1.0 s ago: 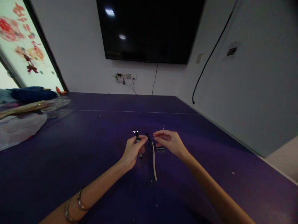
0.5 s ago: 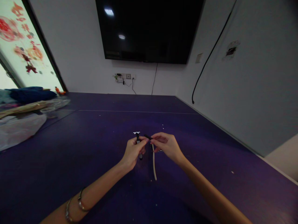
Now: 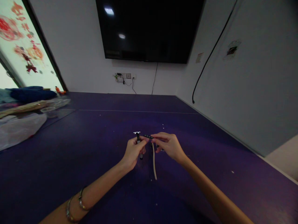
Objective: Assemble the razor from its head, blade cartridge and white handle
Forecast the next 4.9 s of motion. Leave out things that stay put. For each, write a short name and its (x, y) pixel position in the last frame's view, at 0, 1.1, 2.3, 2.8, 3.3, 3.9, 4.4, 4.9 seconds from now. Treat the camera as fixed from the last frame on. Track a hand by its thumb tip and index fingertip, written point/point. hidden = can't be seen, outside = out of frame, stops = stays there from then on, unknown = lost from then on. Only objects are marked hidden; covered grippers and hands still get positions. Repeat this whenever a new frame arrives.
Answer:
black and silver razor handle: (139, 146) (152, 147) stops
dark blade cartridge: (148, 136) (154, 132) (157, 134) (155, 133) (158, 136) stops
dark blade cartridge: hidden hidden hidden hidden hidden hidden (160, 146) (160, 132)
left hand: (148, 139)/(148, 141) (157, 149)/(157, 146) (158, 149)/(158, 146) (156, 148)/(156, 145) stops
right hand: (153, 140)/(150, 137) (159, 135)/(155, 132) (160, 137)/(157, 135) (160, 135)/(156, 132) (162, 137)/(158, 136) (162, 145)/(159, 144) (161, 145)/(160, 147) (163, 135)/(159, 133)

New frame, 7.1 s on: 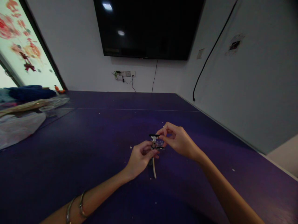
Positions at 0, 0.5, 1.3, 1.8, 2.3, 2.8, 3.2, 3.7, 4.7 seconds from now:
black and silver razor handle: (152, 150) (150, 145) (148, 146) (146, 155) stops
dark blade cartridge: (154, 135) (151, 130) (147, 131) (145, 143) (144, 143) (144, 143) (144, 143) (144, 143) hidden
left hand: (160, 150)/(158, 148) (154, 143)/(153, 141) (139, 133)/(140, 126) (133, 128)/(135, 124) (141, 132)/(144, 131) (156, 135)/(155, 135) (156, 136)/(156, 137) (156, 134)/(157, 135) (159, 140)/(159, 135)
right hand: (160, 137)/(166, 137) (162, 132)/(159, 128) (147, 148)/(152, 155) (146, 156)/(148, 156) (160, 140)/(163, 146) (170, 135)/(171, 140) (169, 135)/(170, 140) (168, 133)/(164, 130) (165, 139)/(163, 139)

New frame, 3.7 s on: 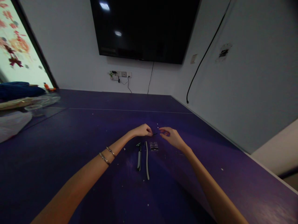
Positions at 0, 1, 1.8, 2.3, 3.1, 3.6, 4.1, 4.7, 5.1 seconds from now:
dark blade cartridge: (155, 134) (155, 139) (154, 145) stops
left hand: (150, 135)/(152, 136) (152, 142)/(153, 137) (152, 150)/(154, 141) (151, 150)/(154, 141) (150, 146)/(152, 139) (152, 152)/(154, 141) (152, 142)/(152, 134) (148, 137)/(150, 133) (151, 149)/(154, 140)
right hand: (161, 134)/(159, 131) (159, 141)/(157, 140) (157, 146)/(155, 146) (158, 147)/(156, 144) (156, 152)/(153, 141) (157, 145)/(155, 144) (155, 151)/(154, 143) (156, 150)/(154, 142) (156, 147)/(155, 148)

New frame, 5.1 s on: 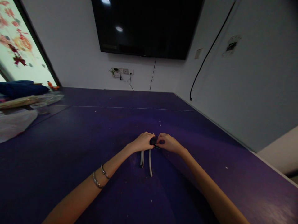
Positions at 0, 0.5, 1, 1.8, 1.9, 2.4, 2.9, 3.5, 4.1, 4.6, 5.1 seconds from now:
dark blade cartridge: (155, 143) (155, 143) (155, 143) (156, 132) (156, 132) (156, 134) (157, 134) (156, 143) stops
left hand: (153, 146)/(156, 138) (152, 141)/(155, 136) (155, 150)/(155, 142) (154, 129)/(153, 136) (155, 130)/(154, 137) (154, 133)/(153, 139) (155, 136)/(154, 137) (155, 149)/(157, 139) stops
right hand: (158, 145)/(157, 145) (158, 144)/(157, 145) (158, 145)/(157, 145) (160, 134)/(159, 135) (159, 135)/(158, 135) (160, 135)/(156, 133) (161, 136)/(158, 135) (160, 143)/(158, 143) stops

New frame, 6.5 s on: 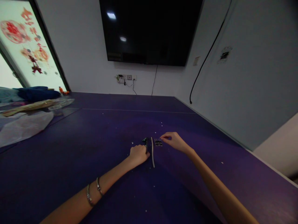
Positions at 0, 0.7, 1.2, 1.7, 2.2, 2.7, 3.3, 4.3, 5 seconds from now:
black and silver razor handle: (146, 148) (155, 140) (191, 143) (197, 146) stops
dark blade cartridge: (144, 140) (156, 129) (186, 133) (191, 137) hidden hidden (192, 138) stops
long white curved handle: (153, 152) (153, 152) (153, 152) (152, 152) (160, 150) (179, 150) (210, 150) (207, 150) (207, 150)
clear plastic cartridge case: (158, 143) (158, 143) (158, 143) (158, 143) (158, 143) (158, 143) (158, 142) (160, 143) (176, 150)
left hand: (148, 153)/(145, 154) (157, 145)/(154, 146) (154, 152)/(149, 155) (154, 151)/(150, 152) (160, 149)/(157, 151) (169, 152)/(165, 152) (157, 146)/(157, 136) (159, 148)/(160, 135) (171, 156)/(172, 139)
right hand: (162, 138)/(159, 140) (155, 138)/(156, 136) (188, 138)/(187, 141) (196, 144)/(195, 146) (175, 140)/(174, 139) (177, 140)/(175, 141) (201, 142)/(203, 145) (195, 139)/(194, 135) (178, 157)/(173, 145)

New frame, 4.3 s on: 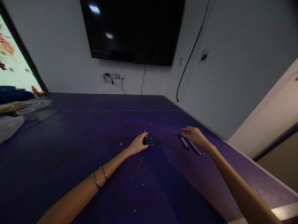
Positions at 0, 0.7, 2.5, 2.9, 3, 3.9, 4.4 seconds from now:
clear plastic cartridge case: (149, 141) (164, 146) hidden (197, 141) stops
left hand: (149, 146)/(149, 134) (160, 153)/(161, 136) (135, 144)/(138, 139) (134, 143)/(137, 139) (134, 143)/(137, 139) (134, 144)/(137, 140) (130, 138)/(131, 134)
right hand: (181, 134)/(180, 131) (167, 153)/(161, 142) unknown

